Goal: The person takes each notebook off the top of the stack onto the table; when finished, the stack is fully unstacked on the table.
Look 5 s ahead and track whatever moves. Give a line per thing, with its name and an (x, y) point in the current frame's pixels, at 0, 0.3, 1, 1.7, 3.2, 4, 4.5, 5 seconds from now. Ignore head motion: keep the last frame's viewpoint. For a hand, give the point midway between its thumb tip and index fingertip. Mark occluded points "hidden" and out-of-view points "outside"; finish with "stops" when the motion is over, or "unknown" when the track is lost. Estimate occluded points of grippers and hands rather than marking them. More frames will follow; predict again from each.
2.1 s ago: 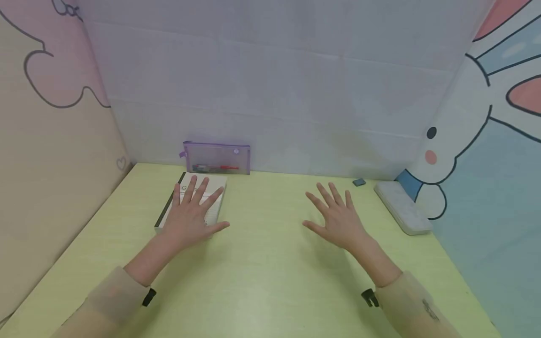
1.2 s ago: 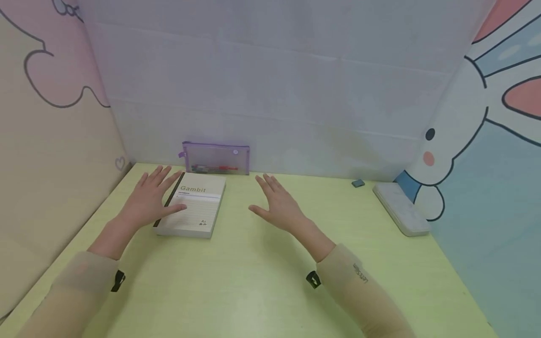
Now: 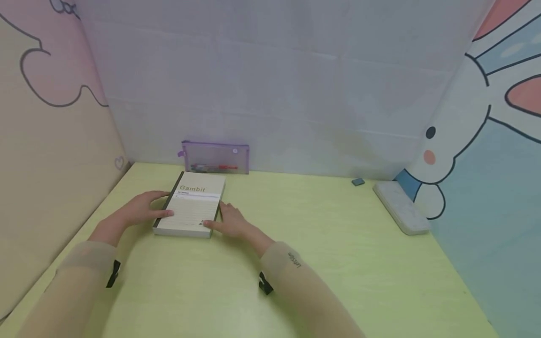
beige notebook with black spine: (192, 201) (192, 201) (196, 200) (209, 187) (250, 201) (252, 207) stops
left hand: (169, 203) (171, 203) (175, 204) (182, 190) (226, 198) (231, 208) (228, 206) (206, 196)
right hand: (210, 211) (211, 211) (213, 211) (228, 197) (272, 205) (274, 207) (272, 207) (256, 202)

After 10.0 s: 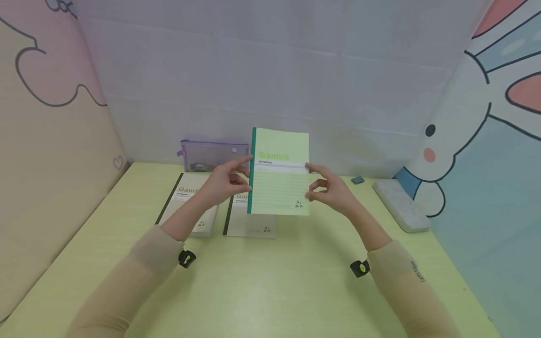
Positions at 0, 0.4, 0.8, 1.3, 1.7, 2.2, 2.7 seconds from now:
green notebook: (279, 171) (300, 182) (310, 193) (307, 206) (305, 209) stops
left hand: (250, 172) (274, 182) (285, 192) (285, 205) (284, 207) (283, 208) (278, 200)
right hand: (304, 180) (323, 187) (331, 195) (327, 208) (324, 212) (324, 210) (314, 195)

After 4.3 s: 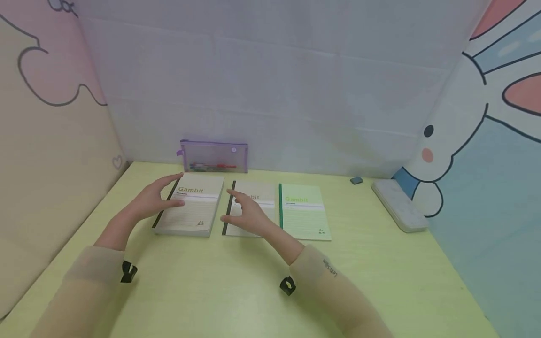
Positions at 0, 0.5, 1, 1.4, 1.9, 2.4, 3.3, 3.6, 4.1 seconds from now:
beige notebook with black spine: (191, 201) (191, 201) (191, 201) (191, 201) (192, 201) (195, 198) (211, 180) (225, 173) (252, 162)
left hand: (181, 188) (168, 198) (169, 202) (169, 203) (170, 206) (171, 203) (182, 183) (194, 174) (221, 162)
right hand: (222, 203) (210, 212) (208, 214) (209, 214) (212, 213) (215, 210) (234, 192) (248, 183) (278, 167)

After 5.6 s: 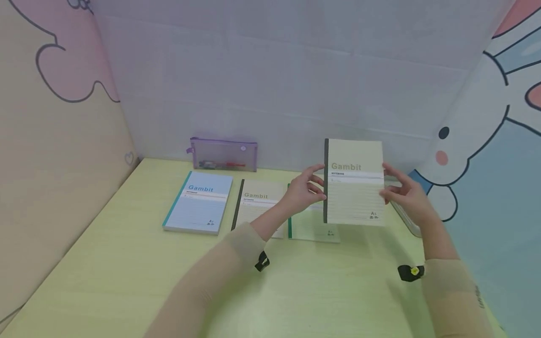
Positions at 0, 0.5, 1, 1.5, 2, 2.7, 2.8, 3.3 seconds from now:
beige notebook with black spine: (354, 181) (365, 197) (370, 207) (367, 215) (365, 217) stops
left hand: (324, 181) (337, 197) (342, 213) (341, 220) (342, 219) (309, 196) (304, 194) (269, 181)
right hand: (380, 178) (387, 192) (390, 202) (384, 209) (381, 211) (361, 183) (358, 180) (320, 174)

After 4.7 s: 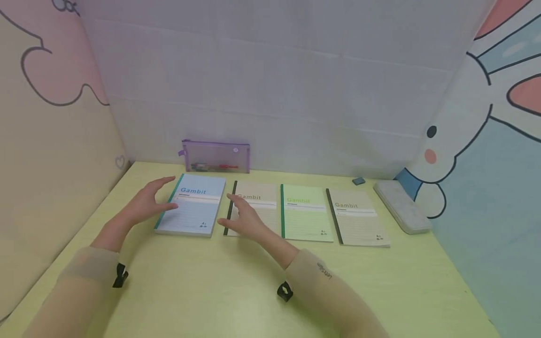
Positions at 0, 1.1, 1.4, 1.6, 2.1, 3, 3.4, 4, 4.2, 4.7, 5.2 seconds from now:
blue notebook: (193, 203) (192, 203) (194, 202) (194, 200) (191, 203) (180, 237) (168, 260) (161, 284) stops
left hand: (174, 192) (173, 200) (174, 200) (174, 198) (169, 192) (157, 218) (148, 239) (140, 261) (142, 264) (142, 254) (148, 218)
right hand: (221, 207) (211, 213) (211, 214) (213, 213) (214, 209) (209, 237) (201, 257) (195, 278) (196, 279) (200, 263) (212, 226)

